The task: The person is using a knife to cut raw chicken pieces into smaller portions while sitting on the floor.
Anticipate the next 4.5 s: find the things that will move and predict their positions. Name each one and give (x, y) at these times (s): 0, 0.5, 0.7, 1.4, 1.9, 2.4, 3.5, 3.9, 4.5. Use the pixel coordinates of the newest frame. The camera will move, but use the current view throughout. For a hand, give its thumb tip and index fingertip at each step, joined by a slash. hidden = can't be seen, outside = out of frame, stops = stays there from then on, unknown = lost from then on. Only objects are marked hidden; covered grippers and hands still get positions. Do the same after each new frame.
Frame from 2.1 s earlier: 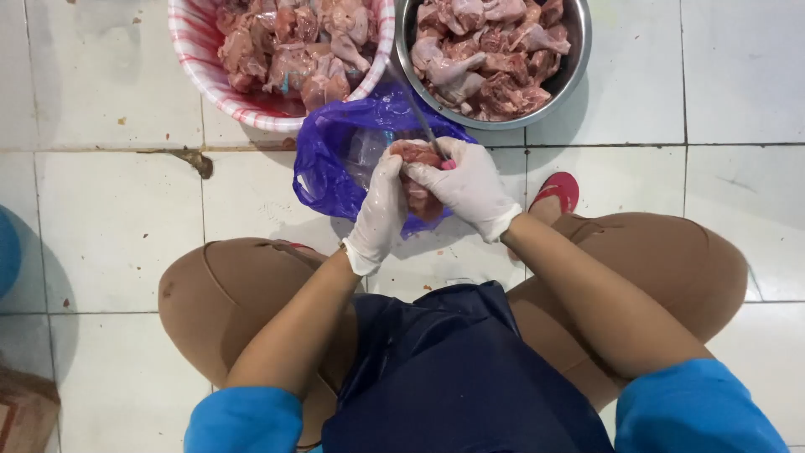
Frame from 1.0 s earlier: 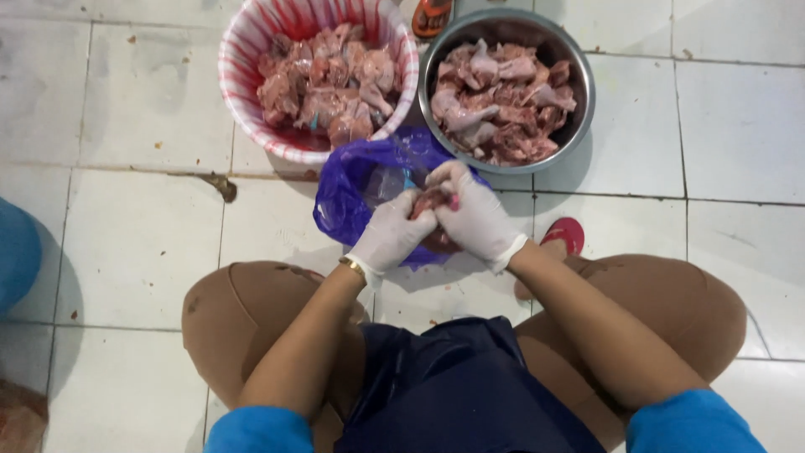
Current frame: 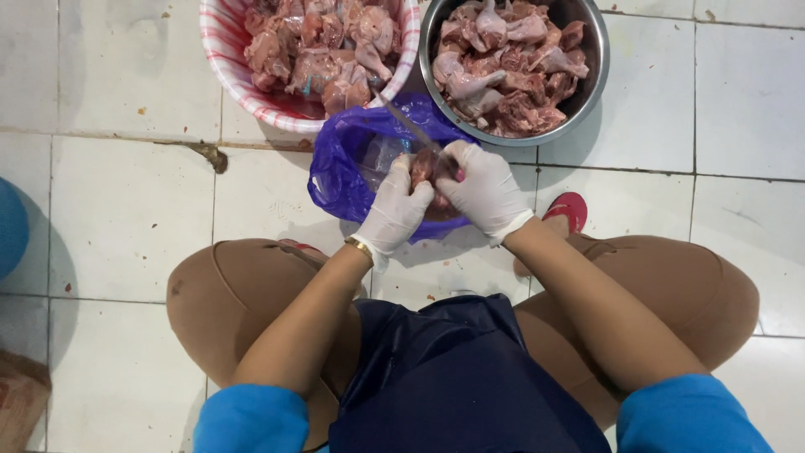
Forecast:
knife with pink handle: (435, 147) (459, 145) (464, 136) (455, 160) (480, 127) (484, 121) (448, 117) (416, 159) (437, 154)
orange-pink chicken piece with skin: (430, 180) (420, 180) (416, 175) (418, 168) (444, 159) (420, 155) (371, 146) (378, 147) (378, 152)
left hand: (428, 185)/(423, 167) (392, 173)/(393, 167) (389, 170)/(389, 169) (406, 180)/(404, 166) (398, 159)/(379, 131) (416, 178)/(410, 154) (394, 159)/(382, 147) (402, 159)/(382, 166) (401, 175)/(381, 174)
right hand: (441, 178)/(441, 161) (460, 168)/(458, 139) (456, 166)/(461, 148) (443, 134)/(422, 166) (448, 141)/(450, 136) (455, 139)/(461, 115) (453, 104)/(442, 156) (420, 169)/(415, 136) (438, 151)/(432, 127)

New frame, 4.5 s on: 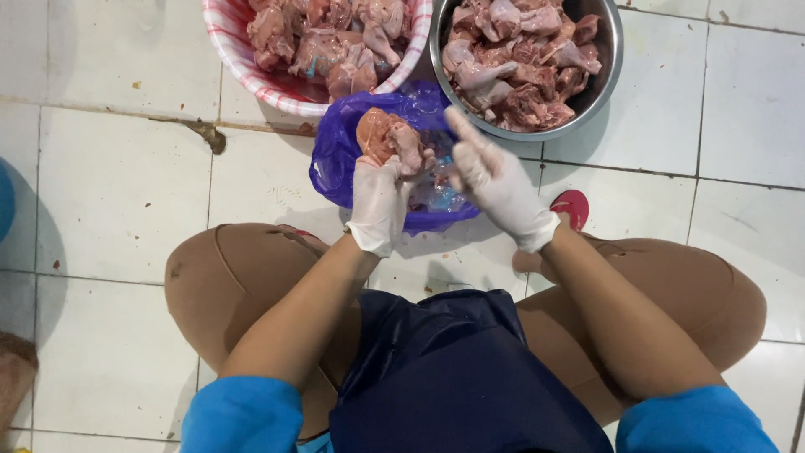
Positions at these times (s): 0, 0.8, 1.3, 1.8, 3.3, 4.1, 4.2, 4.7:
knife with pink handle: (453, 145) (452, 163) (433, 164) (465, 108) (435, 162) (440, 155) (441, 151) (453, 135)
orange-pink chicken piece with skin: (387, 140) (395, 142) (402, 139) stops
left hand: (410, 165)/(389, 163) (419, 160)/(400, 160) (418, 170)/(405, 159) (427, 171)/(407, 166) (421, 176)/(423, 160) (425, 162)/(417, 151) (426, 161)/(416, 146) (418, 149)/(410, 142)
right hand: (455, 142)/(448, 117) (460, 125)/(444, 108) (425, 176)/(429, 131) (467, 122)/(470, 89) (431, 171)/(428, 143) (429, 164)/(433, 130) (427, 161)/(433, 131) (451, 145)/(447, 112)

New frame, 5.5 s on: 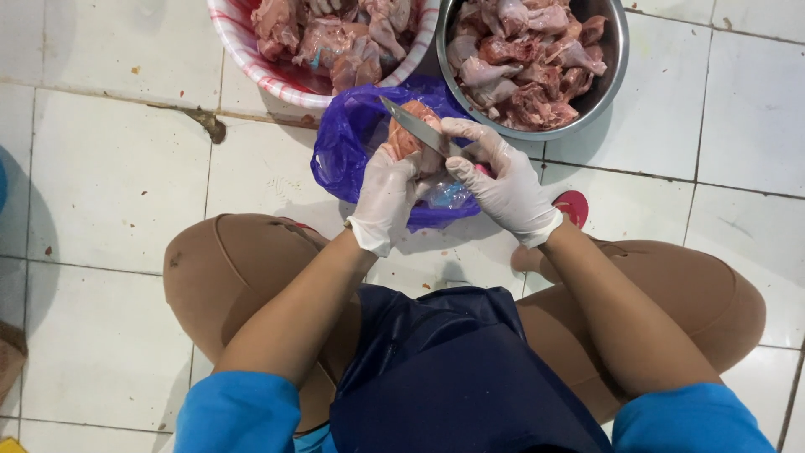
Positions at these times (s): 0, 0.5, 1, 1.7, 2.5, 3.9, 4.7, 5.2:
knife with pink handle: (448, 147) (497, 110) (473, 137) (417, 166) (462, 139) (435, 148) (565, 98) (633, 73)
orange-pink chicken piece with skin: (414, 133) (415, 134) (395, 129) (391, 123) (401, 122) (411, 117) (417, 130) (527, 7)
left hand: (434, 153)/(422, 136) (431, 160)/(437, 131) (406, 139)/(391, 142) (407, 148)/(391, 148) (406, 149)/(397, 130) (419, 146)/(407, 143) (414, 142)/(393, 125) (553, 58)/(532, 22)
right hand: (436, 154)/(439, 122) (503, 100)/(494, 82) (478, 131)/(466, 112) (421, 186)/(423, 143) (468, 142)/(465, 89) (436, 166)/(446, 129) (587, 79)/(552, 118) (672, 62)/(604, 50)

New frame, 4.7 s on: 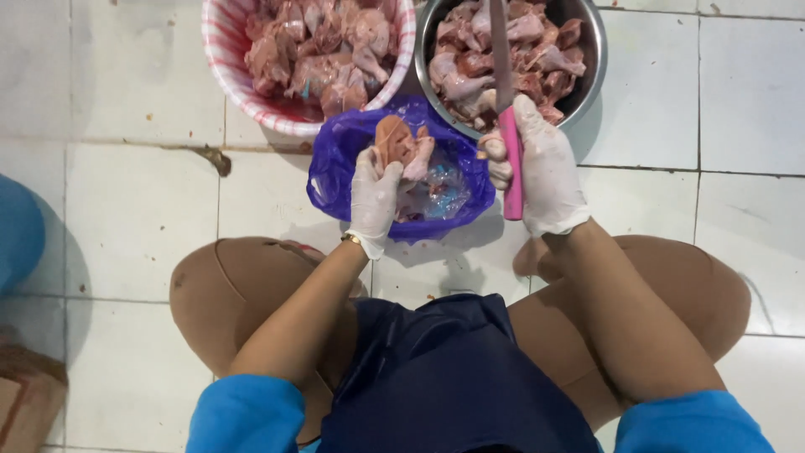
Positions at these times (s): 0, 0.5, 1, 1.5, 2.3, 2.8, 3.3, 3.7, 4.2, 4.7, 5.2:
knife with pink handle: (504, 107) (558, 79) (531, 81) (473, 61) (474, 99) (471, 103) (449, 89) (465, 104) (473, 110) (471, 107) (466, 104)
orange-pink chicken piece with skin: (401, 146) (484, 23) (528, 38) stops
left hand: (393, 159)/(374, 144) (504, 69)/(487, 37) (280, 68)/(259, 53) (272, 71)/(240, 55) (283, 71)/(260, 74) (287, 73)/(263, 74) (296, 32)/(247, 27) (285, 98)/(274, 91) (288, 79)/(282, 85) (283, 74)/(278, 85) (289, 34)/(301, 33)
right hand: (522, 88)/(496, 127) (586, 66)/(533, 60) (544, 77)/(503, 82) (458, 40)/(441, 56) (480, 90)/(467, 102) (479, 101)/(466, 127) (453, 85)/(460, 113) (466, 96)/(458, 106) (474, 106)/(467, 111) (470, 100)/(468, 107) (458, 105)/(454, 101)

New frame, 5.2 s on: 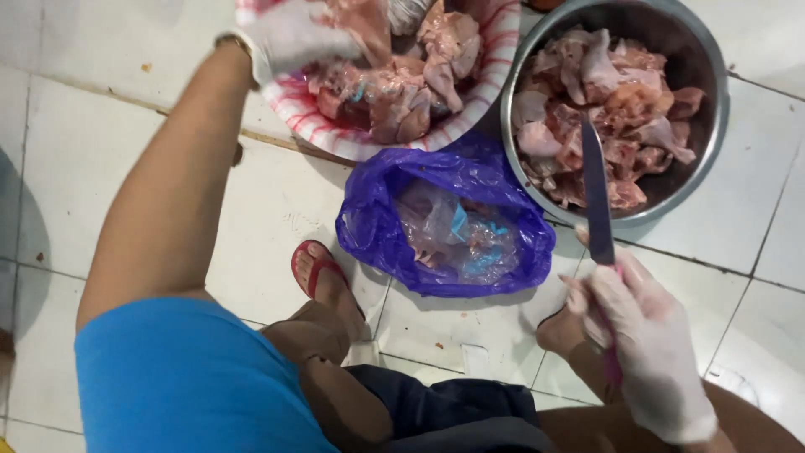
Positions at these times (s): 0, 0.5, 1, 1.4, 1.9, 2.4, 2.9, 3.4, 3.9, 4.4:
knife with pink handle: (602, 258) (629, 294) (615, 341) (574, 273) (602, 219) (511, 281) (646, 337) (581, 388) (530, 344) (572, 411)
dark red bony chicken piece: (342, 23) (493, 261) (499, 366) (462, 270) (385, 323) (452, 293) (555, 363) (528, 324) (513, 300) (501, 317)
pale pink chicken piece: (367, 28) (555, 245) (550, 363) (520, 311) (506, 222) hidden hidden hidden hidden hidden
left hand: (366, 56)/(381, 54) (503, 279)/(510, 278) (535, 405)/(510, 309) (482, 285)/(464, 266) (367, 267)/(389, 278) (429, 266)/(438, 254) (531, 358)/(535, 346) (540, 358)/(538, 338) (505, 336)/(525, 311) (516, 326)/(524, 266)
right hand: (597, 265)/(577, 234) (597, 297)/(578, 304) (525, 366)/(547, 343) (506, 299)/(518, 282) (553, 213)/(554, 243) (461, 303)/(475, 286) (580, 359)/(616, 377) (572, 403)/(654, 318) (529, 369)/(545, 294) (570, 446)/(616, 342)

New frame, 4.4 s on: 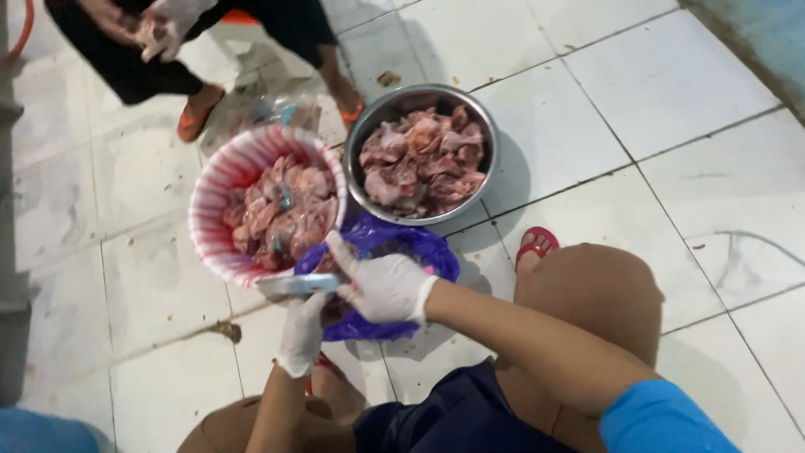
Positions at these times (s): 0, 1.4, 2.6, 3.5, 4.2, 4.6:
knife with pink handle: (335, 283) (335, 244) (323, 268) (330, 281) (321, 272) (316, 261)
dark red bony chicken piece: (332, 279) (333, 277) (323, 265) (334, 265) (326, 266) (333, 270)
left hand: (333, 276)/(331, 248) (335, 264)/(332, 259) (329, 276)/(337, 271) (341, 281)/(348, 283) (331, 284)/(333, 287) (340, 273)/(345, 270)
right hand: (342, 300)/(332, 239) (336, 247)/(337, 234) (323, 274)/(315, 244) (323, 289)/(318, 246) (319, 282)/(322, 254) (317, 274)/(329, 253)

